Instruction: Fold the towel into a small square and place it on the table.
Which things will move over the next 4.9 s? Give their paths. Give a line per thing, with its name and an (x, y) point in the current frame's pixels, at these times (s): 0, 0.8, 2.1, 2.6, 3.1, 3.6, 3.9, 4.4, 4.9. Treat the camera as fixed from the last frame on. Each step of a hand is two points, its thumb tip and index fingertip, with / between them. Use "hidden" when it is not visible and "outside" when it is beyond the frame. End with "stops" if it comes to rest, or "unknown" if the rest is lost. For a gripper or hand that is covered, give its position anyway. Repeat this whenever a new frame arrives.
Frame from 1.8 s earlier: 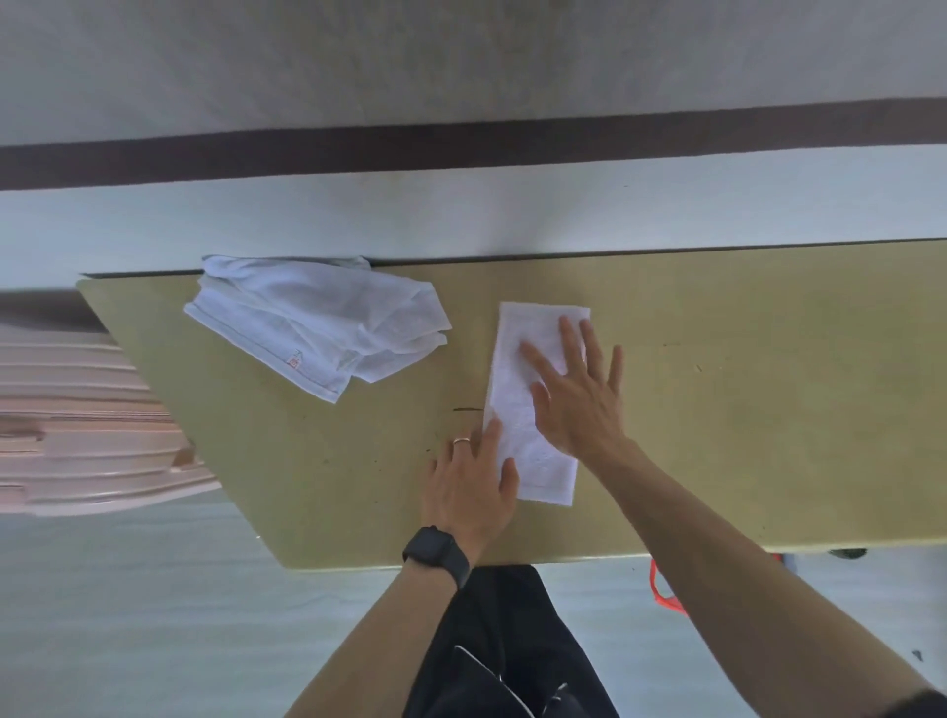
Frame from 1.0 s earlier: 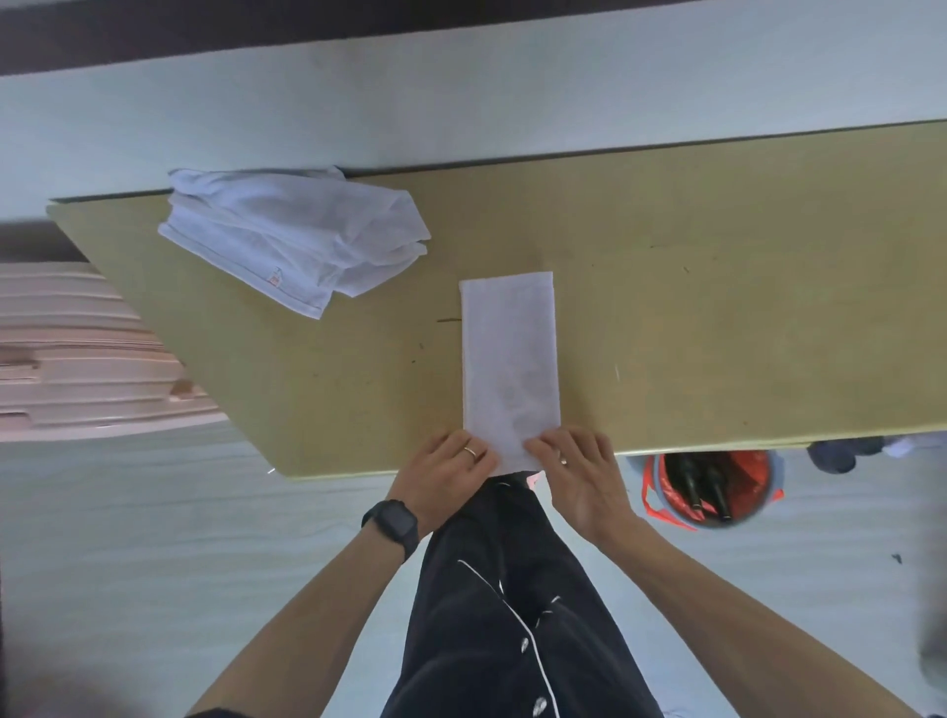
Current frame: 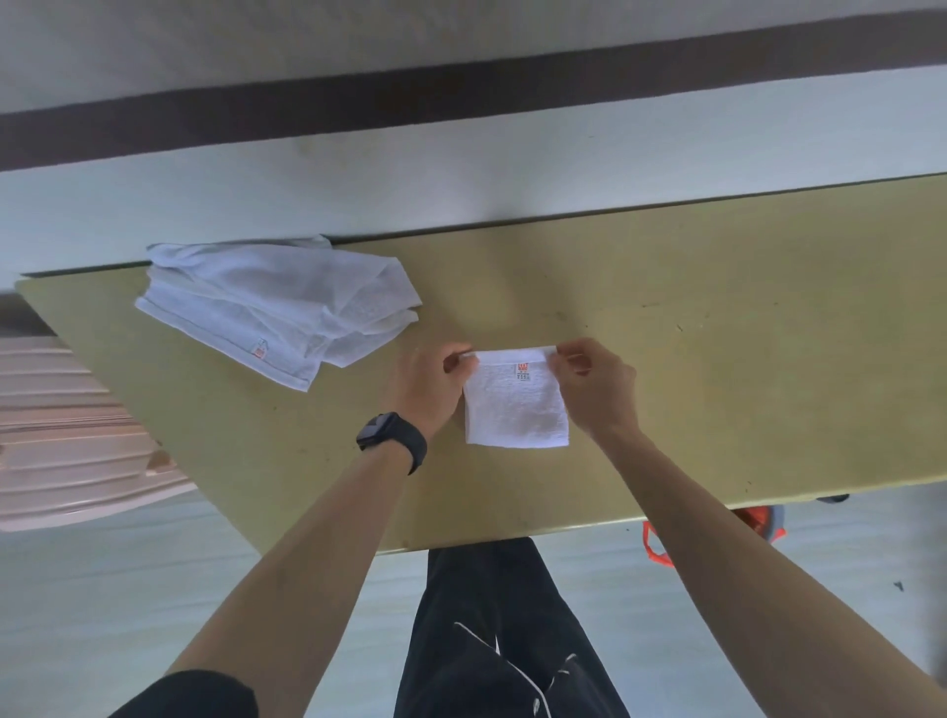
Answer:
white towel with small red logo: (516, 398) (520, 401) (515, 404) (515, 405) (523, 404) (523, 405) (519, 426) (519, 428) (379, 487)
left hand: (470, 355)/(469, 346) (492, 412)/(480, 385) (497, 441)/(472, 410) (492, 440)/(477, 415) (513, 422)/(505, 372) (504, 425)/(488, 373) (492, 415)/(465, 417) (490, 406)/(483, 408) (285, 473)/(310, 472)
right hand: (560, 352)/(555, 353) (556, 406)/(563, 380) (503, 418)/(502, 369) (494, 413)/(499, 365) (548, 417)/(553, 371) (561, 417)/(578, 371) (559, 445)/(588, 431) (550, 414)/(557, 403) (418, 414)/(416, 421)

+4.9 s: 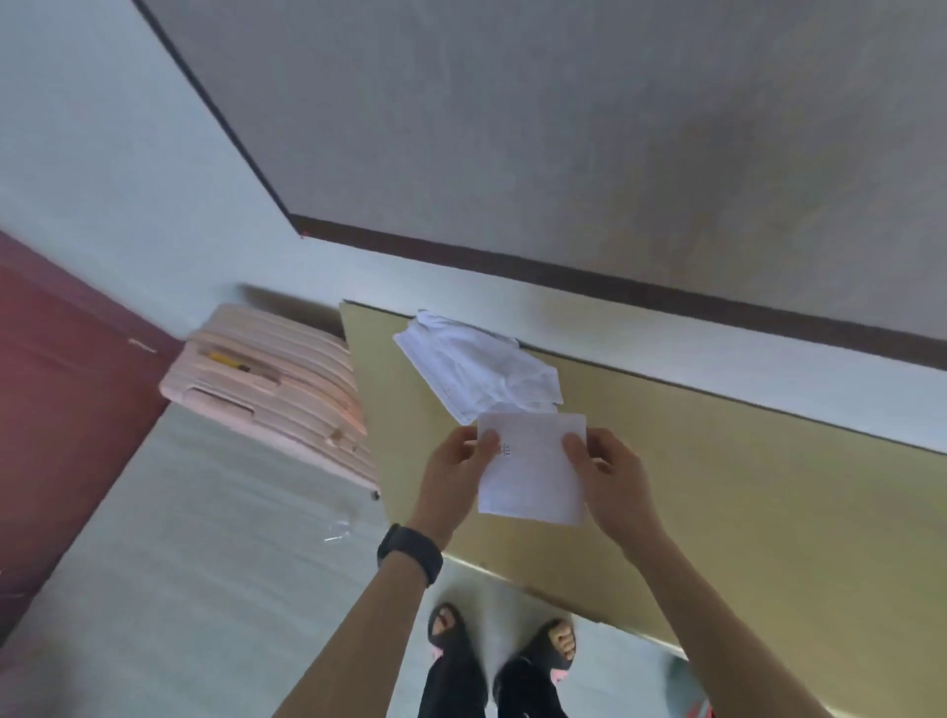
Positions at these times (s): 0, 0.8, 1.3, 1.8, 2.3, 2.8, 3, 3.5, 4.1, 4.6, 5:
white towel with small red logo: (531, 468) hidden hidden hidden hidden hidden hidden hidden outside outside outside
right hand: (569, 438)/(564, 444) outside unknown

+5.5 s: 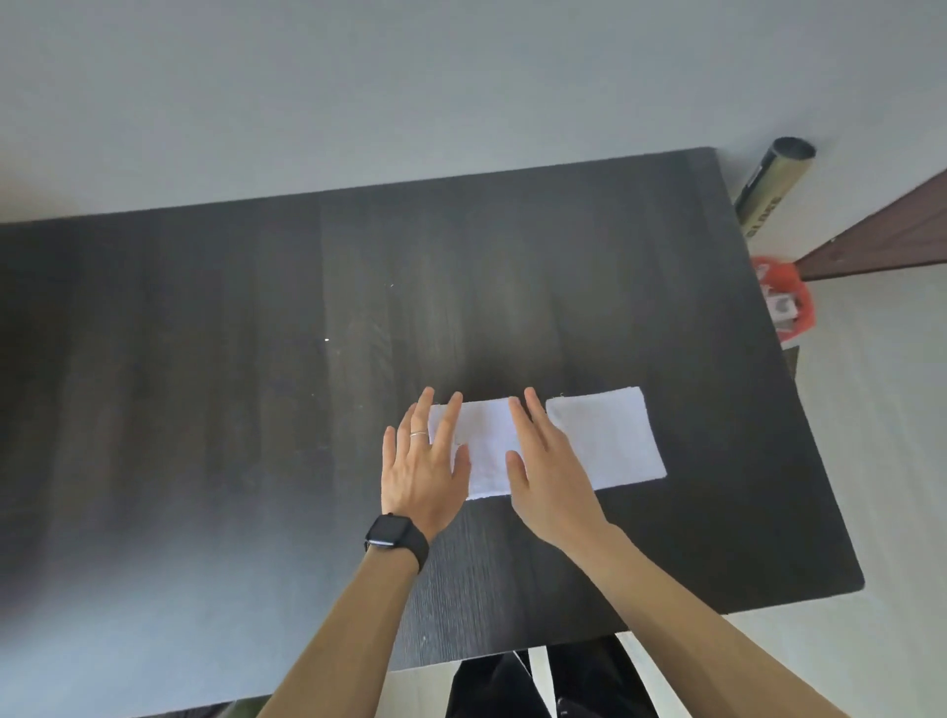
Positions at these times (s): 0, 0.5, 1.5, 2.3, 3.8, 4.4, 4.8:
left hand: (458, 455)/(449, 403) (810, 452)/(820, 391) unknown
right hand: (508, 448)/(514, 399) outside unknown

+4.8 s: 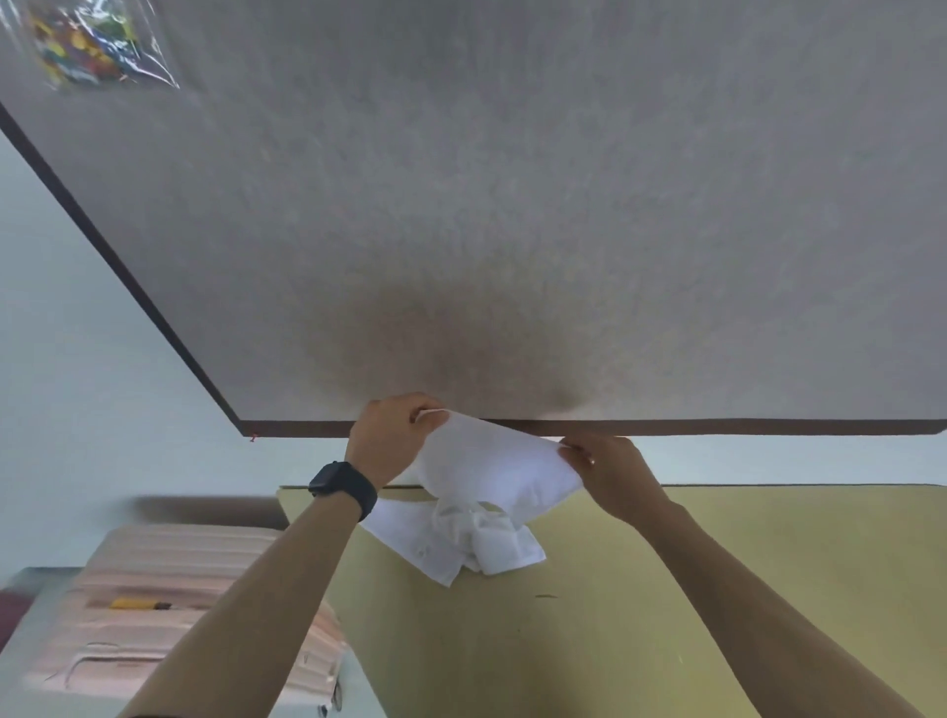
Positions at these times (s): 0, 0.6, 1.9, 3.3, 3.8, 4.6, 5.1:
white towel: (491, 466) (622, 611) (598, 608) (598, 624) (597, 622) (595, 631) (597, 633)
left hand: (441, 408)/(442, 415) (526, 595)/(520, 593) (538, 608)/(526, 604) (534, 660)/(525, 663) (589, 680)/(582, 659) (582, 675)/(595, 675) (578, 675)/(593, 678)
right hand: (568, 451)/(564, 459) (716, 610)/(711, 612) (670, 619)/(672, 614) (672, 648)/(672, 658) (656, 663)/(656, 652) (658, 671)/(654, 671) (672, 681)/(665, 680)

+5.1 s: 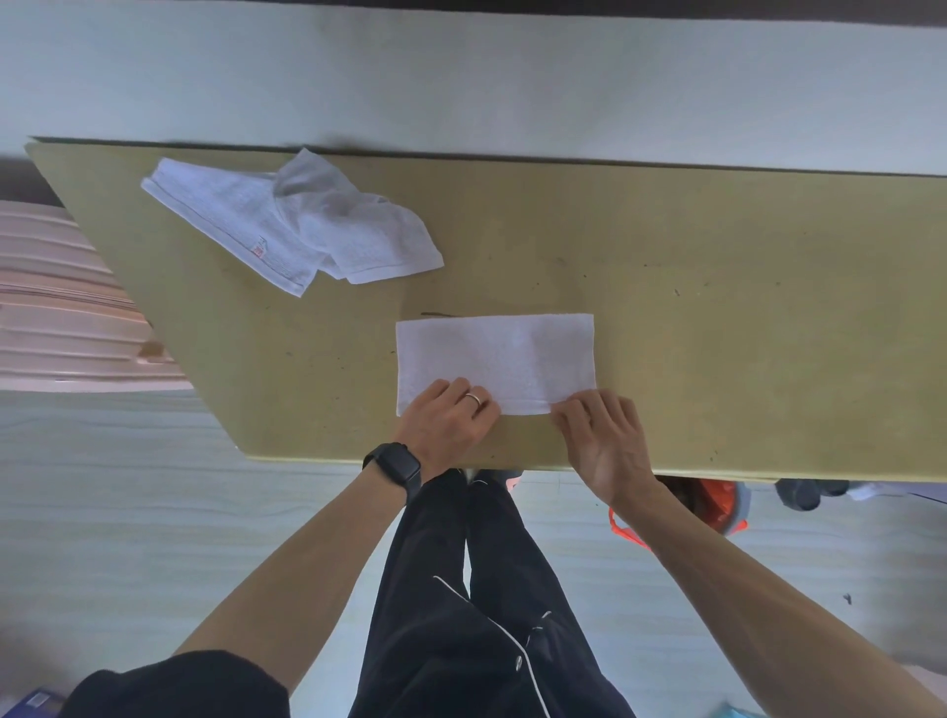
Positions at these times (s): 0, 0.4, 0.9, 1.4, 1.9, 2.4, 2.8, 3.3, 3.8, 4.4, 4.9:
white towel: (496, 363) (497, 364) (497, 365) (503, 367) (539, 328) (518, 364) (506, 390) (510, 352) (505, 346) stops
left hand: (459, 405)/(478, 408) (462, 416)/(480, 413) (490, 366)/(469, 317) (488, 367)/(465, 330) (511, 331)/(558, 300) (480, 468)/(493, 436) (475, 473)/(483, 469) (473, 327)/(474, 321) (465, 295)/(471, 294) (479, 327)/(464, 294) (494, 352)/(486, 301)
right hand: (579, 415)/(569, 416) (567, 425)/(560, 416) (529, 353)/(541, 314) (543, 363)/(569, 332) (560, 417)/(571, 394) (556, 460)/(548, 443) (549, 481)/(547, 474) (554, 330)/(552, 326) (549, 295)/(548, 301) (544, 314)/(561, 302) (516, 348)/(538, 304)

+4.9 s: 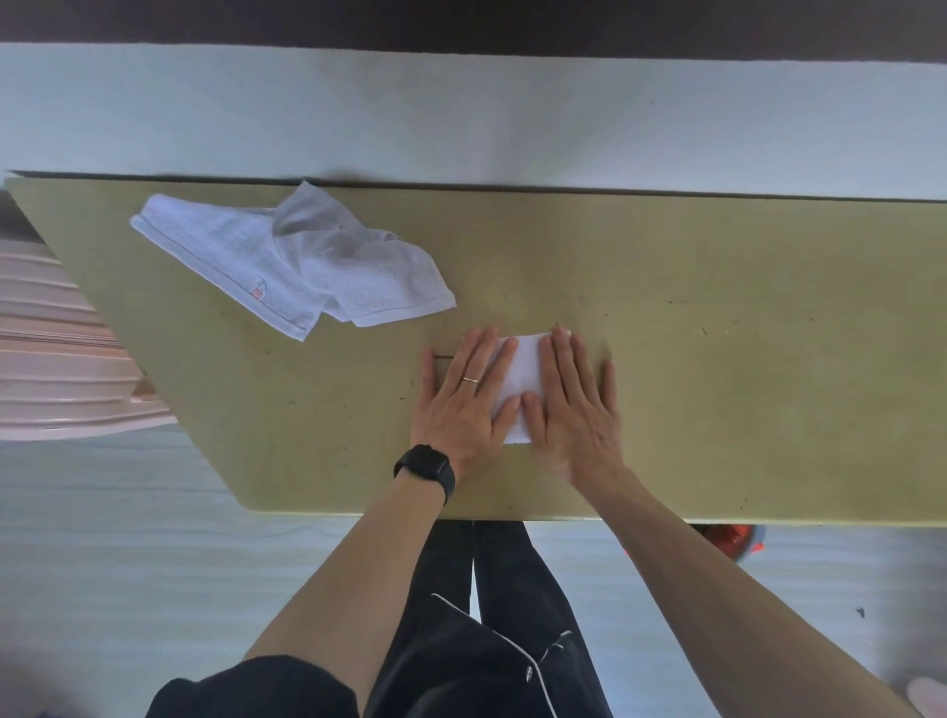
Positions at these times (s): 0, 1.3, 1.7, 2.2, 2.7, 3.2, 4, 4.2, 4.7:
white towel: (521, 388) (521, 383) (267, 518) hidden hidden hidden outside outside outside
left hand: (510, 396)/(501, 342) (488, 369)/(474, 374) (152, 512)/(161, 498) unknown
right hand: (534, 392)/(556, 344) (554, 363)/(561, 381) (315, 449)/(340, 456) unknown

